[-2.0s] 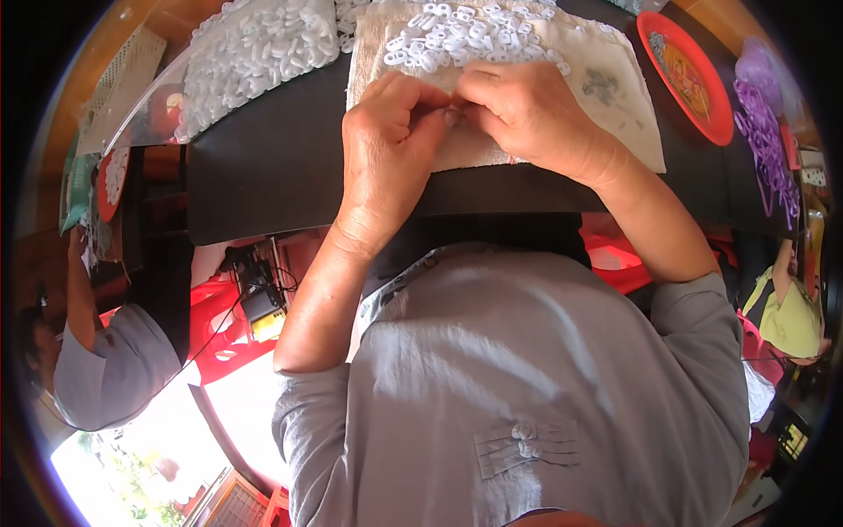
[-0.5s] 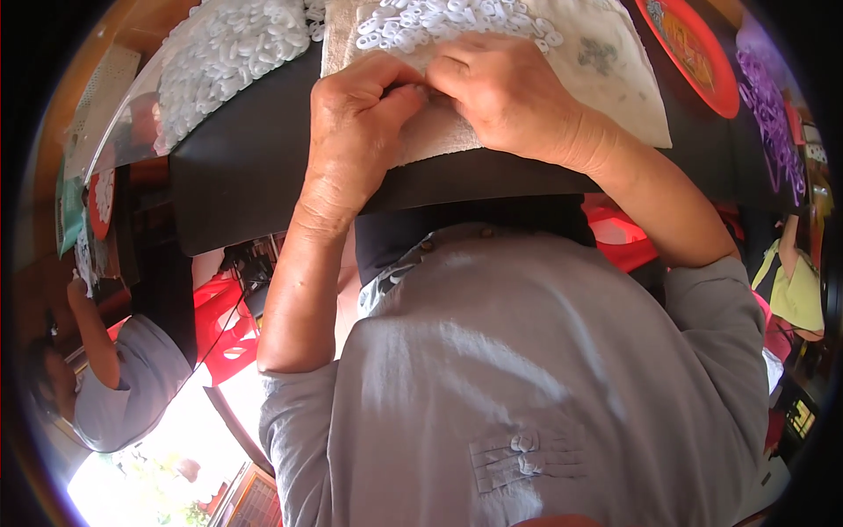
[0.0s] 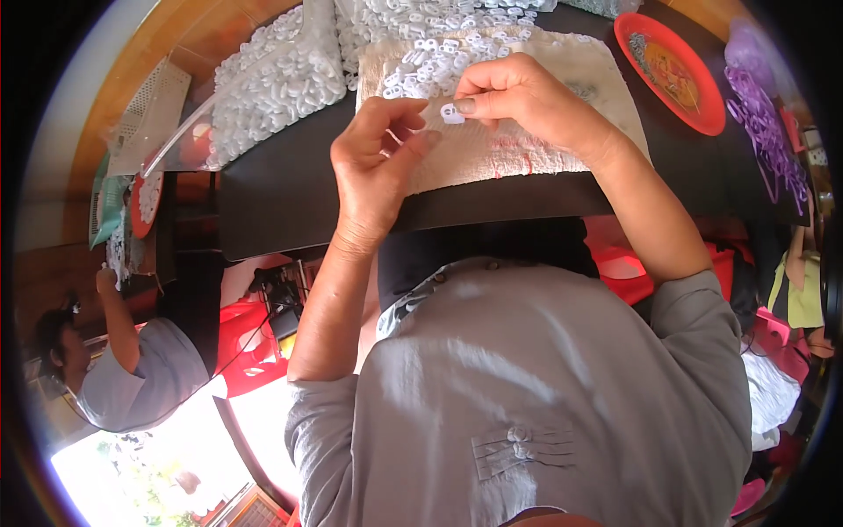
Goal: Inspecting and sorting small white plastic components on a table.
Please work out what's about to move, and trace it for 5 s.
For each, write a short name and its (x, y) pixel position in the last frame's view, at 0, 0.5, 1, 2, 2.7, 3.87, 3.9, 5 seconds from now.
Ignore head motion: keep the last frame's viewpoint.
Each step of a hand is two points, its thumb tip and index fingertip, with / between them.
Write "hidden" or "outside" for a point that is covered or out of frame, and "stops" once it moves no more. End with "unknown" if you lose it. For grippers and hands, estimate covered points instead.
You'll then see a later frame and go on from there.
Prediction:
small white wheel with metal pin: hidden hidden hidden hidden (539, 91) (506, 105) (506, 105) (481, 75)
left hand: (433, 136)/(423, 114) (461, 138)/(445, 123) outside (554, 97)/(555, 93) (534, 93)/(533, 90) (494, 97)/(497, 81) (493, 97)/(497, 82) (476, 74)/(470, 53)
right hand: (462, 109)/(469, 117) (460, 126)/(467, 133) outside/(561, 9) (599, 68)/(597, 78) (548, 88)/(556, 104) (522, 106)/(525, 103) (523, 105)/(525, 103) (497, 76)/(497, 76)

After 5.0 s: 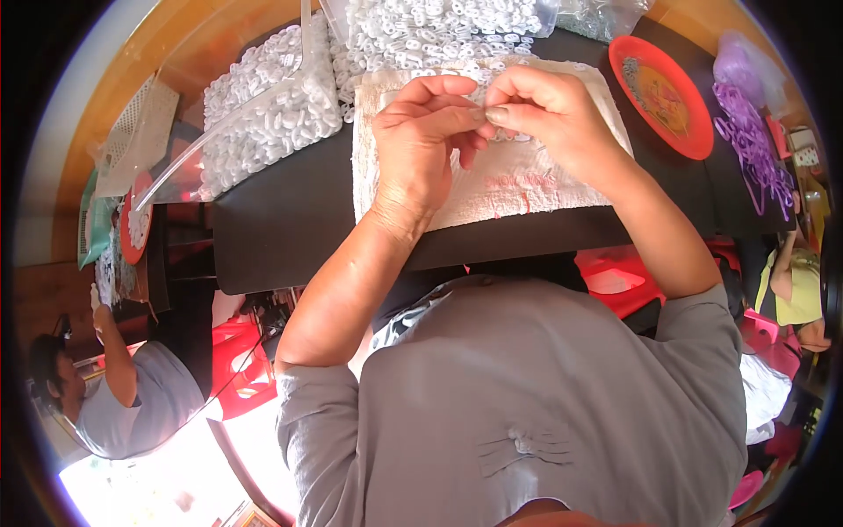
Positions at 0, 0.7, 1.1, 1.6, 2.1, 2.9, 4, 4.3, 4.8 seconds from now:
small white wheel with metal pin: (483, 115) (493, 117) (508, 124) (503, 129) (499, 126) (492, 113) (472, 92) (470, 90) (476, 95)
left hand: (479, 114)/(473, 90) (479, 115)/(482, 105) (504, 129)/(501, 125) (487, 128)/(491, 133) (485, 112)/(492, 121) (487, 119)/(479, 114) (460, 90)/(471, 87) (462, 91)/(470, 93) (468, 98)/(472, 102)
right hand: (499, 116)/(499, 115) (511, 123)/(510, 121) (520, 123)/(519, 124) (522, 123)/(524, 122) (516, 122)/(516, 118) (522, 107)/(526, 106) (490, 92)/(476, 85) (494, 90)/(480, 80) (496, 97)/(479, 84)

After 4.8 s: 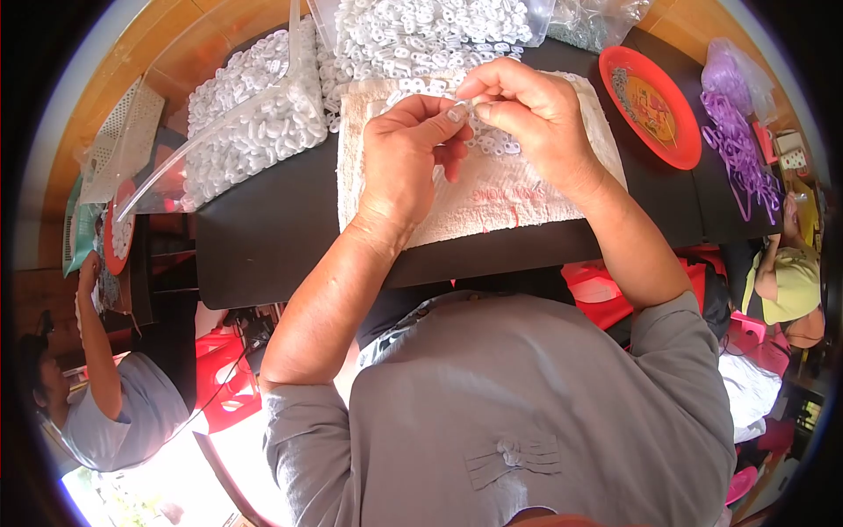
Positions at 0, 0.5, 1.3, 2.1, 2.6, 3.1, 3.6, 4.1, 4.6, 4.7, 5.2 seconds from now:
white plastic runner piece: hidden hidden hidden hidden hidden (439, 170) (437, 173) (456, 87) (456, 94) (453, 97) (474, 113)
small white wheel with metal pin: (465, 105) (469, 106) (457, 108) (537, 190) (458, 123) (360, 62) (384, 64) (441, 88) (448, 96) hidden hidden
left hand: (457, 109)/(461, 113) (458, 112)/(460, 116) (453, 113)/(453, 119) (539, 196)/(533, 193) (468, 121)/(471, 119) (354, 67)/(362, 74) (373, 72)/(379, 74) (428, 92)/(431, 95) (438, 102)/(442, 104) (444, 103)/(447, 105) (482, 128)/(472, 101)
right hand: (485, 108)/(468, 95) (488, 106)/(476, 90) (477, 110)/(463, 97) (442, 74)/(433, 74) (440, 86)/(439, 77) (467, 141)/(450, 138) (456, 164)/(447, 159) (470, 90)/(469, 93) (471, 91)/(466, 94) (468, 95)/(463, 96) (487, 104)/(481, 116)

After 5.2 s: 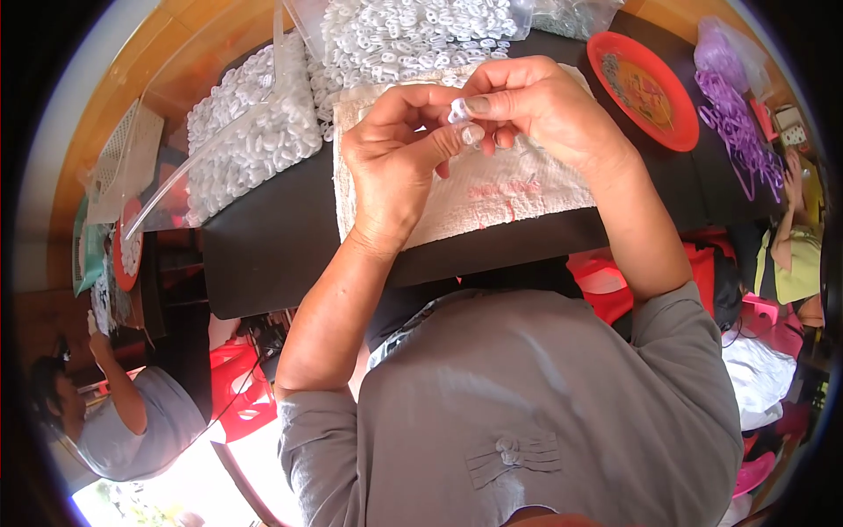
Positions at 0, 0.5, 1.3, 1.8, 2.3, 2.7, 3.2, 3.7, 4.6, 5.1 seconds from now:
white plastic runner piece: (458, 111) (465, 118) (457, 133) (455, 128) (457, 126) (456, 111) (447, 103) (450, 103) (451, 124) (463, 118)
left hand: (469, 125)/(456, 99) (480, 135)/(464, 105) (477, 145)/(460, 133) (477, 140)/(453, 127) (476, 142)/(457, 121) (466, 129)/(446, 110) (441, 115)/(437, 112) (440, 115)/(437, 112) (478, 141)/(451, 112) (474, 140)/(450, 109)
right hand: (472, 101)/(468, 113) (472, 101)/(471, 125) (465, 123)/(461, 142) (467, 115)/(465, 137) (467, 109)/(468, 132) (472, 103)/(472, 121) (462, 107)/(461, 114) (464, 105)/(465, 113) (466, 116)/(467, 135) (478, 101)/(478, 122)

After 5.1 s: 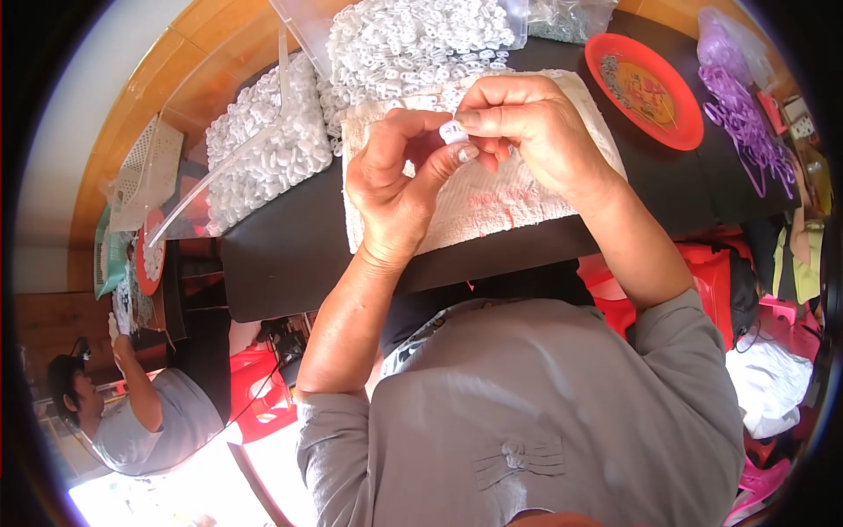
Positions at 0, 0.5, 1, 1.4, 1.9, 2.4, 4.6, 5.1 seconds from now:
white plastic runner piece: (453, 132) (450, 129) (452, 133) (182, 79) hidden hidden hidden hidden
left hand: (468, 151)/(443, 124) (466, 148)/(440, 123) (464, 151)/(439, 129) (223, 75)/(200, 79) (462, 188)/(469, 176) (430, 145)/(437, 149) (426, 123)/(433, 124) (428, 128)/(433, 125)
right hand: (467, 114)/(470, 134) (464, 115)/(465, 133) (462, 119)/(464, 135) (485, 86)/(477, 105) (487, 75)/(485, 101) (452, 138)/(438, 133) (453, 120)/(448, 119) (455, 119)/(450, 120)

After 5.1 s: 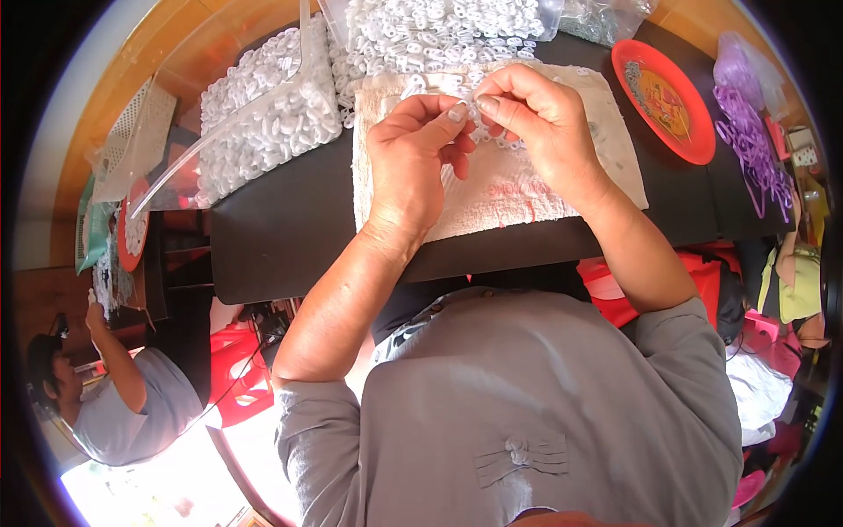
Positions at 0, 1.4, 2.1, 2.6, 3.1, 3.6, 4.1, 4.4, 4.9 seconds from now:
white plastic runner piece: (386, 176) (386, 176) (386, 176) (386, 176) (403, 179) (421, 182) (422, 194) (431, 150) (499, 71)
small white wheel with metal pin: (469, 103) (458, 114) (472, 107) (293, 114) (339, 173) (340, 175) (346, 175) (371, 155) (478, 77)
left hand: (456, 108)/(460, 106) (455, 115)/(455, 117) (463, 112)/(462, 114) (291, 122)/(301, 121) (326, 177)/(332, 178) (329, 179)/(334, 179) (333, 178)/(339, 180) (360, 159)/(364, 159) (471, 81)/(465, 83)
right hand: (487, 102)/(481, 102) (481, 114)/(472, 114) (484, 108)/(483, 108) (461, 115)/(452, 112) (393, 167)/(402, 157) (453, 165)/(449, 160) (433, 176)/(436, 173) (441, 151)/(442, 145) (509, 70)/(497, 70)

